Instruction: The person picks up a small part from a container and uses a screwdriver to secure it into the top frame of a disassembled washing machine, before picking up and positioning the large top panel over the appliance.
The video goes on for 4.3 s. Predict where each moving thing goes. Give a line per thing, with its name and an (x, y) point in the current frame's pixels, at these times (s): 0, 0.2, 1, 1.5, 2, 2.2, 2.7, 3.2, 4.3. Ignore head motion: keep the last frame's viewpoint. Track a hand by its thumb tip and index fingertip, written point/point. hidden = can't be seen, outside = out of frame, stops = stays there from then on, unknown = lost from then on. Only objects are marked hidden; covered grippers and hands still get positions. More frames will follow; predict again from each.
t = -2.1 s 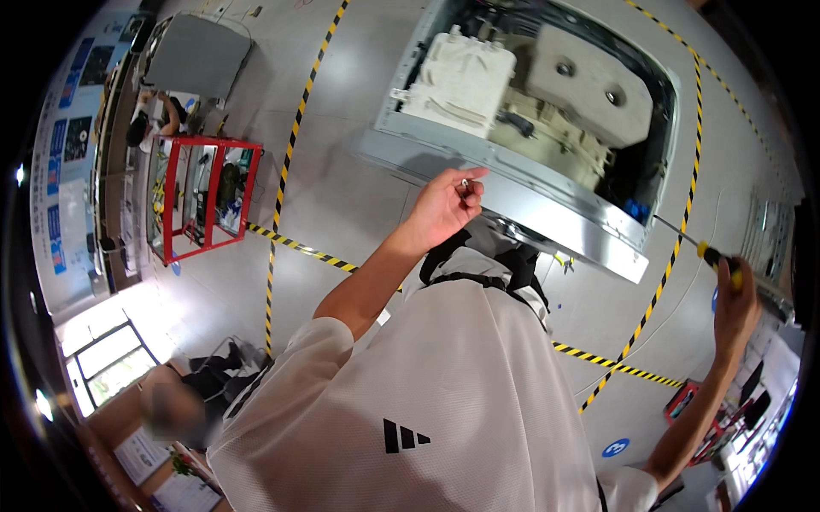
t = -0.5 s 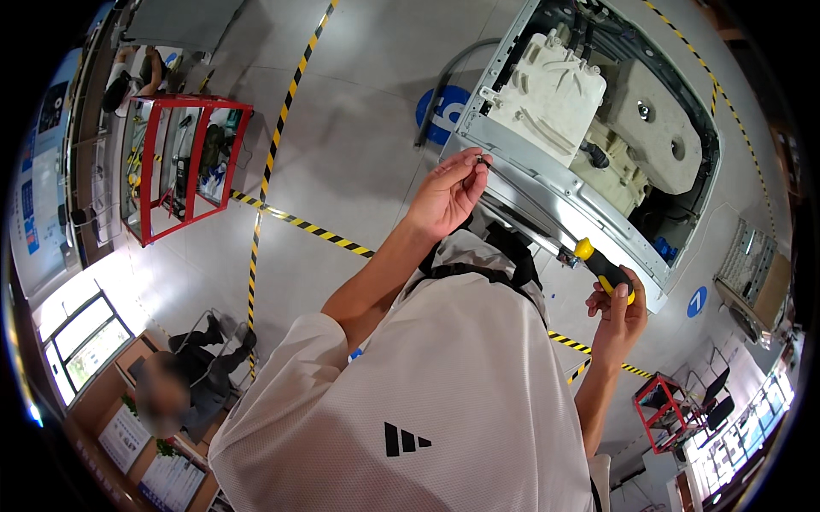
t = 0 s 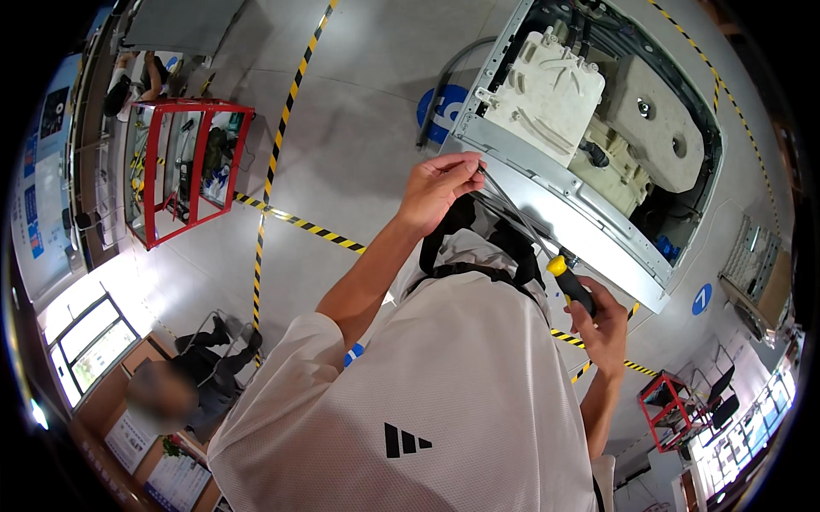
yellow and black screwdriver: (555, 264) (538, 260) (496, 254) (494, 254) (496, 254) (496, 255) (496, 255) (497, 249) (498, 246)
left hand: (470, 161)/(480, 157) (460, 154)/(471, 150) (415, 170)/(435, 189) (411, 177)/(431, 194) (414, 175)/(434, 191) (416, 175)/(435, 191) (415, 174)/(436, 189) (414, 165)/(436, 181) (416, 165)/(437, 181)
right hand: (573, 307)/(578, 281) (555, 308)/(561, 280) (519, 262)/(530, 247) (477, 189)/(497, 130) (478, 186)/(499, 129) (478, 187)/(499, 129) (479, 187)/(499, 131) (479, 188)/(499, 131) (470, 188)/(494, 125)

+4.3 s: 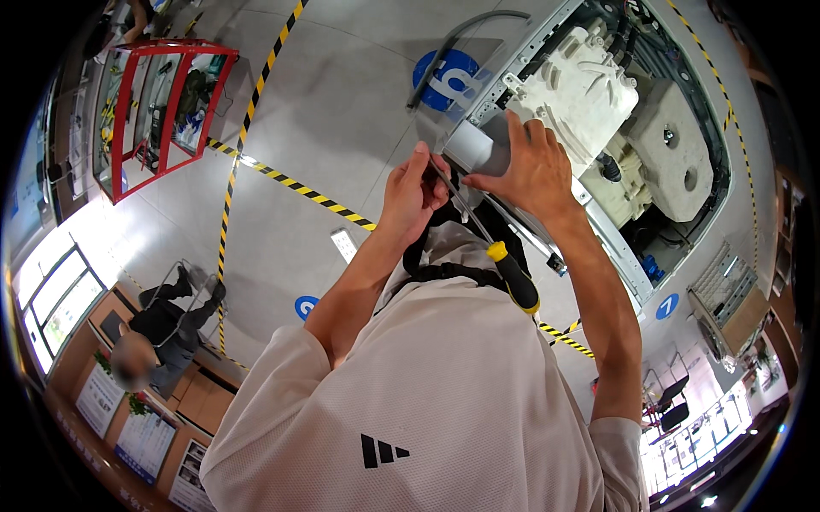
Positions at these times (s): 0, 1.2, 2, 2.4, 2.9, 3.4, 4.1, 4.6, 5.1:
yellow and black screwdriver: (496, 250) (492, 248) (498, 243) (497, 244) (497, 249) (495, 251) (511, 266) (546, 314) (545, 310)
small metal screw: hidden hidden hidden hidden hidden hidden (464, 156) (538, 207) (545, 202)
left hand: (420, 145)/(440, 166) (415, 145)/(436, 166) (416, 142)/(438, 164) (419, 143)/(439, 164) (424, 145)/(443, 168) (424, 145)/(441, 170) (452, 143)/(472, 168) (510, 206)/(521, 200) (514, 183)/(526, 193)
right hand: (475, 179)/(514, 116) (508, 124)/(516, 123) (510, 121)/(519, 121) (511, 119)/(520, 121) (511, 117)/(520, 120) (510, 118)/(525, 117) (519, 300)/(529, 266) (547, 338)/(550, 321) (545, 336)/(551, 317)

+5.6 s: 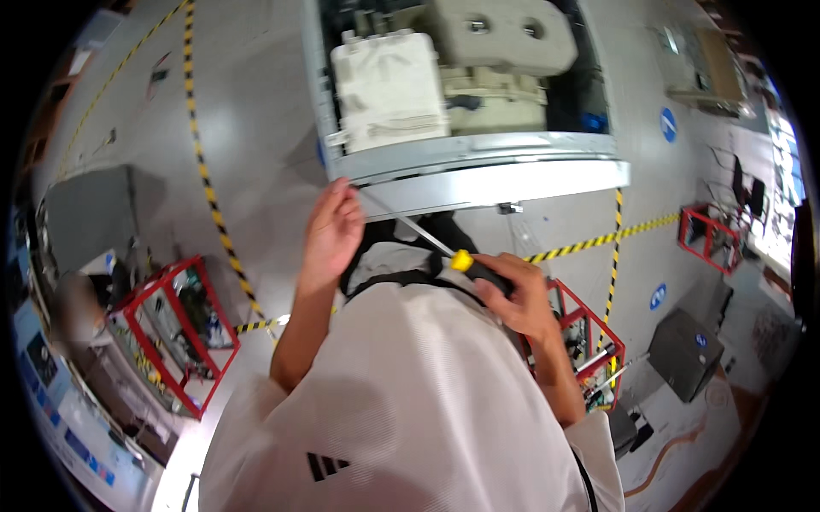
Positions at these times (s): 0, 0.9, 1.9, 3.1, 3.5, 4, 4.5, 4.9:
yellow and black screwdriver: (460, 260) (444, 256) (415, 218) (374, 181) (356, 184) (360, 175) (357, 177) (365, 179)
small metal screw: (355, 187) (361, 190) (367, 173) (332, 176) (320, 178) stops
left hand: (338, 188)/(346, 182) (331, 191)/(341, 184) (353, 179)/(366, 174) (351, 175)/(365, 171) (344, 172)/(355, 175) (346, 164)/(360, 172) stops
right hand: (484, 286)/(482, 261) (468, 286)/(465, 253) (445, 266)/(424, 249) (385, 221)/(355, 191) (372, 224)/(339, 182) (369, 211)/(359, 150) (379, 215)/(341, 153) (391, 215)/(366, 159)

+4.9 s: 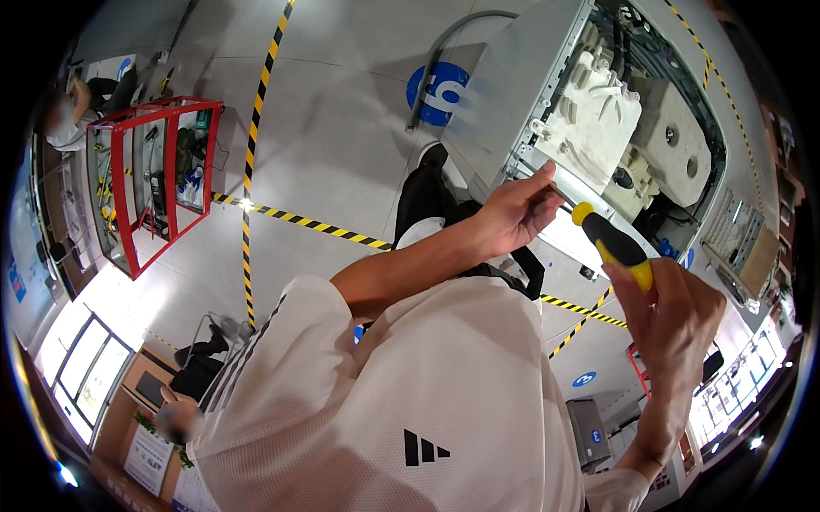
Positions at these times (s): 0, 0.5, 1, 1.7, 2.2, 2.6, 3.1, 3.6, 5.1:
yellow and black screwdriver: (583, 214) (583, 211) (583, 208) (582, 208) (580, 210) (588, 218) (611, 275) (599, 293) (578, 295)
left hand: (545, 167)/(553, 186) (551, 162)/(561, 184) (552, 169)/(561, 191) (553, 171)/(563, 192) (552, 171)/(558, 194) (550, 184)/(556, 199) (499, 159)/(510, 141) (504, 163)/(527, 148) (516, 164)/(545, 150)
right hand: (619, 285)/(646, 241) (614, 283)/(649, 233) (622, 275)/(645, 229) (612, 273)/(644, 236) (609, 266)/(635, 233) (613, 263)/(628, 222) (638, 313)/(645, 295) (622, 330)/(627, 314) (587, 331)/(605, 317)

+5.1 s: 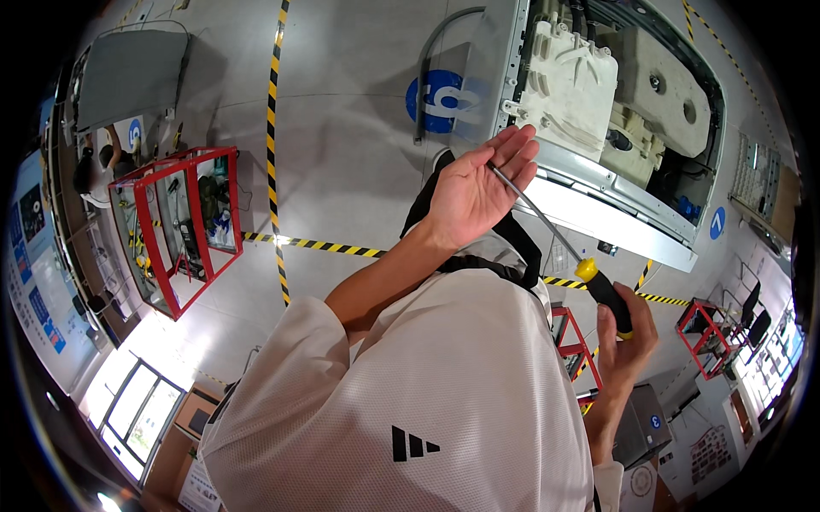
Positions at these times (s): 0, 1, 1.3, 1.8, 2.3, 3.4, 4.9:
yellow and black screwdriver: (586, 269) (579, 241) (579, 238) (575, 234) (578, 218) (566, 159) (578, 167)
small metal screw: (489, 164) (516, 151) (518, 153) (508, 139) (507, 137) (479, 123) (489, 124)
left hand: (491, 148)/(517, 127) (512, 135)/(533, 136) (520, 138)/(535, 137) (527, 143)/(537, 138) (526, 138)/(536, 138) (529, 139)/(543, 148) (549, 138)/(557, 163)
right hand: (602, 306)/(619, 287) (585, 290)/(603, 267) (585, 287)/(603, 263) (580, 282)/(596, 258) (587, 264)/(603, 230) (605, 219)/(622, 149) (628, 221)/(652, 168)

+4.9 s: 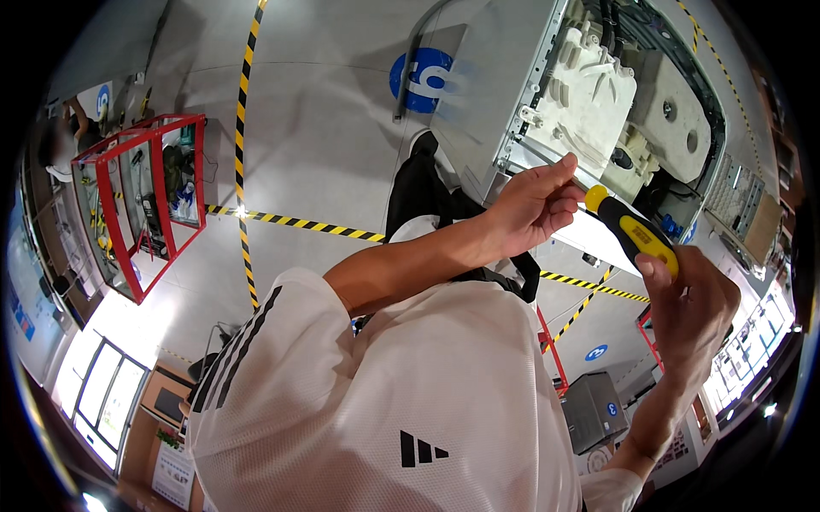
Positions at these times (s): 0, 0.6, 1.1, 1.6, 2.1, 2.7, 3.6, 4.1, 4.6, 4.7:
yellow and black screwdriver: (597, 198) (596, 197) (590, 186) (591, 184) (592, 194) (584, 193) (592, 293) (549, 361) (566, 363) (579, 357)
left hand: (567, 157)/(570, 184) (562, 160)/(574, 180) (551, 146)/(560, 175) (549, 147)/(560, 167) (549, 149)/(560, 172) (542, 150)/(559, 165) (575, 235)/(576, 243) (573, 347)/(565, 347) (582, 363)/(579, 358) (594, 356)/(592, 351)
right hand: (641, 267)/(673, 222) (627, 276)/(666, 228) (627, 265)/(669, 201) (633, 258)/(661, 211) (625, 264)/(657, 214) (612, 256)/(642, 212) (593, 354)/(621, 338) (528, 379)/(538, 362) (553, 367)/(555, 357) (567, 362)/(566, 353)

